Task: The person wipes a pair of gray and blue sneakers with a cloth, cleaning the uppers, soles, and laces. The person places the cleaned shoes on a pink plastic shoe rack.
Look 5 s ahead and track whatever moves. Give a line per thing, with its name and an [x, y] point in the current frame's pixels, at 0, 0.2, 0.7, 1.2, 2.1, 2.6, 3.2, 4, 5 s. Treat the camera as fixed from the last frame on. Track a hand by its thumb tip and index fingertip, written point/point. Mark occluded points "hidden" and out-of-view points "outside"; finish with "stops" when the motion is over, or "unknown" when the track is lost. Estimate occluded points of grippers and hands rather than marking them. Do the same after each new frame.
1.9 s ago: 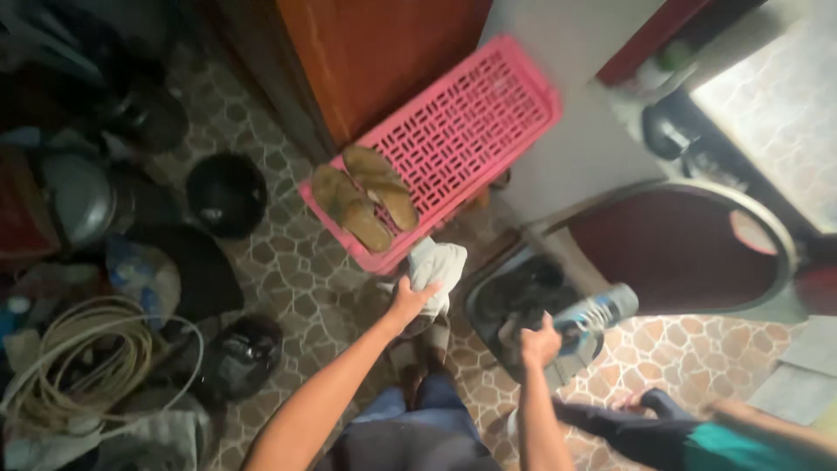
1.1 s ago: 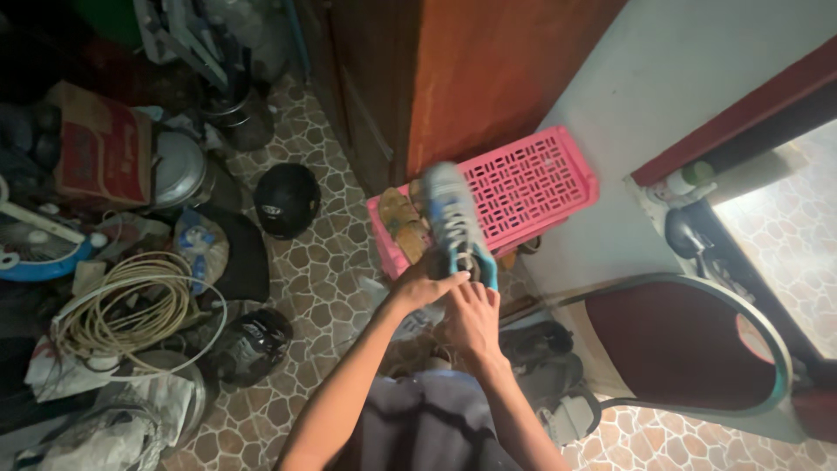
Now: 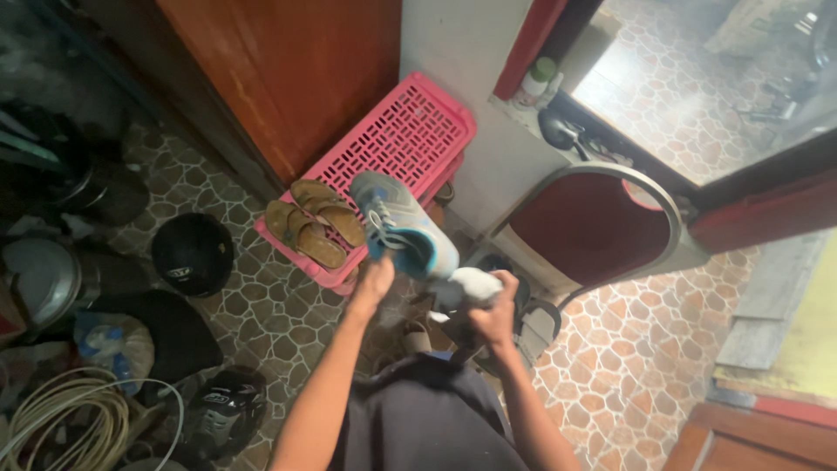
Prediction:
gray and blue sneaker: [403, 228] [400, 234] [450, 271] [472, 245] [496, 227] [481, 214] [521, 298] [513, 285] [535, 299]
light gray cloth: [466, 293] [481, 303] [497, 281] [486, 288] [497, 273] [478, 238] [560, 313] [534, 296] [449, 332]
left hand: [390, 246]/[389, 258] [389, 262]/[382, 276] [427, 297]/[430, 283] [447, 259]/[444, 238] [467, 241]/[482, 213] [449, 219]/[466, 196] [488, 288]/[519, 274] [484, 278]/[507, 266] [520, 291]/[526, 275]
right hand: [474, 301]/[495, 270] [494, 311]/[511, 280] [487, 272]/[511, 253] [470, 294]/[493, 276] [495, 276]/[511, 269] [468, 237]/[484, 230] [558, 297]/[577, 300] [524, 292]/[547, 294] [526, 340]/[514, 317]

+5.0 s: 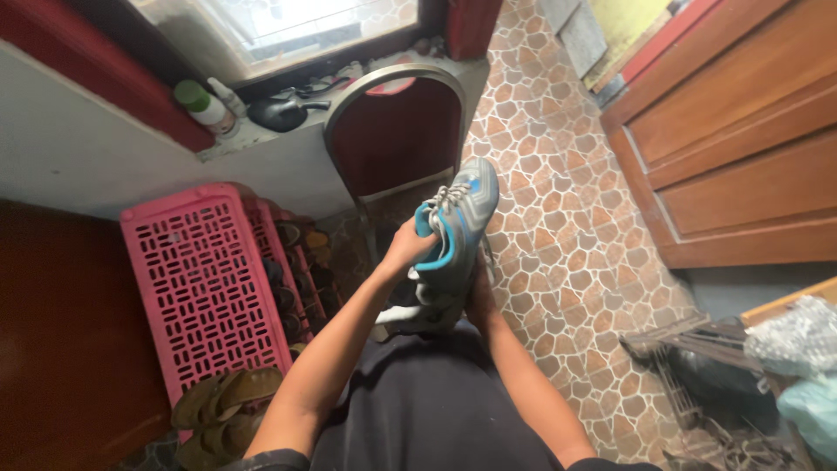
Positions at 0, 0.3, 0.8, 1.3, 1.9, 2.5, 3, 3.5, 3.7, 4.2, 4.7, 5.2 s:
gray and blue sneaker: [456, 220] [439, 209] [411, 202] [434, 195] [412, 197] [413, 175] [424, 204] [417, 207] [412, 202] [408, 215] [396, 244] [400, 246]
light gray cloth: [429, 306] [444, 292] [443, 245] [450, 216] [438, 218] [430, 220] [482, 174] [488, 168] [462, 179] [458, 215] [440, 211] [446, 222]
left hand: [440, 228]/[432, 210] [416, 229]/[402, 211] [412, 256]/[384, 209] [428, 251]/[391, 202] [400, 256]/[376, 203] [404, 240]/[375, 189] [414, 257]/[388, 203] [403, 258]/[380, 206] [402, 252]/[380, 200] [375, 264]/[371, 220] [356, 273]/[370, 246] [382, 263]/[397, 246]
right hand: [482, 252]/[459, 243] [463, 249]/[463, 234] [424, 255]/[441, 224] [434, 226]/[453, 201] [421, 229]/[435, 211] [415, 227]/[430, 215] [462, 182]/[480, 176] [467, 180]/[488, 161] [438, 196]/[456, 174] [435, 180]/[448, 170] [431, 202]/[442, 187] [429, 214]/[440, 202]

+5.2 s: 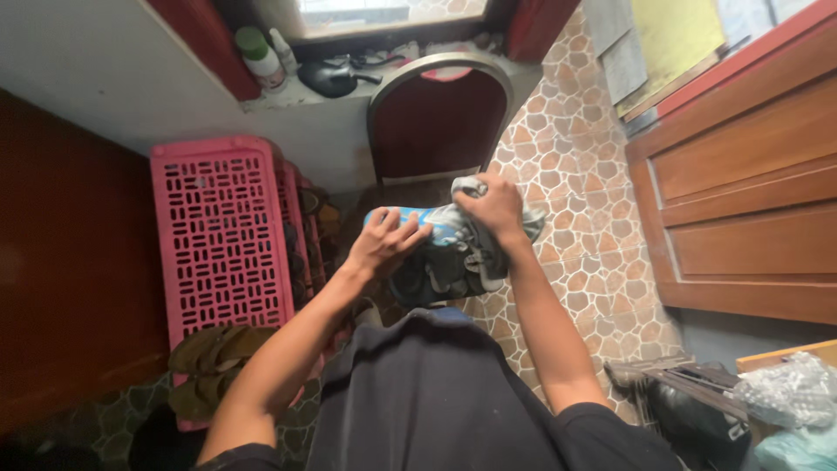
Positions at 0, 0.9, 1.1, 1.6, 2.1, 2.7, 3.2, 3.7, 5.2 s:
gray and blue sneaker: [429, 225] [397, 175] [390, 176] [385, 187] [390, 160] [402, 169] [406, 181] [384, 168] [413, 154]
light gray cloth: [475, 209] [419, 199] [410, 217] [418, 189] [400, 205] [417, 207] [414, 233] [404, 205] [418, 205]
left hand: [408, 239]/[426, 225] [397, 217]/[383, 199] [390, 224]/[377, 204] [387, 227]/[371, 200] [383, 213]/[355, 176] [393, 224]/[369, 180] [395, 229]/[375, 191] [383, 220]/[371, 193] [399, 209]/[379, 166]
right hand: [460, 198]/[471, 189] [410, 217]/[414, 188] [402, 257]/[403, 215] [410, 192]/[422, 158] [402, 217]/[403, 185] [419, 212]/[424, 182] [417, 241]/[417, 207] [400, 220]/[415, 184] [425, 213]/[432, 182]

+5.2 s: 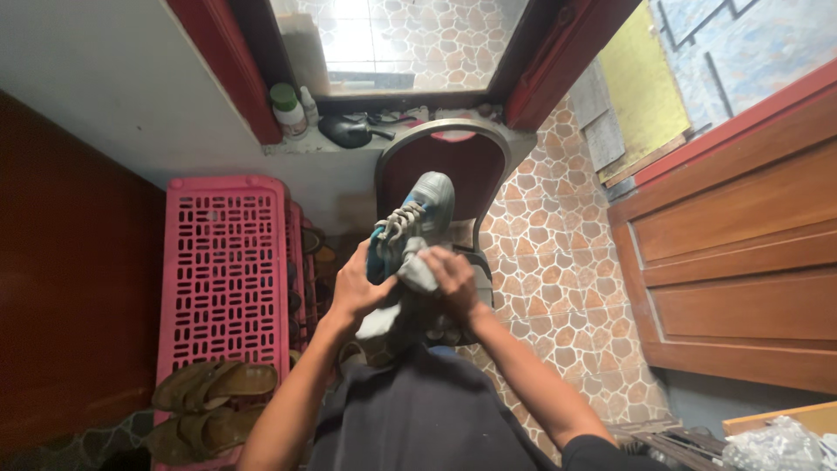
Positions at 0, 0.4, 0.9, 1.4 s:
light gray cloth: [415, 271] [416, 253] [428, 253] [469, 225]
right hand: [421, 277]/[428, 249] [411, 266]/[429, 238] [425, 263]/[444, 237] [466, 222]/[467, 212]

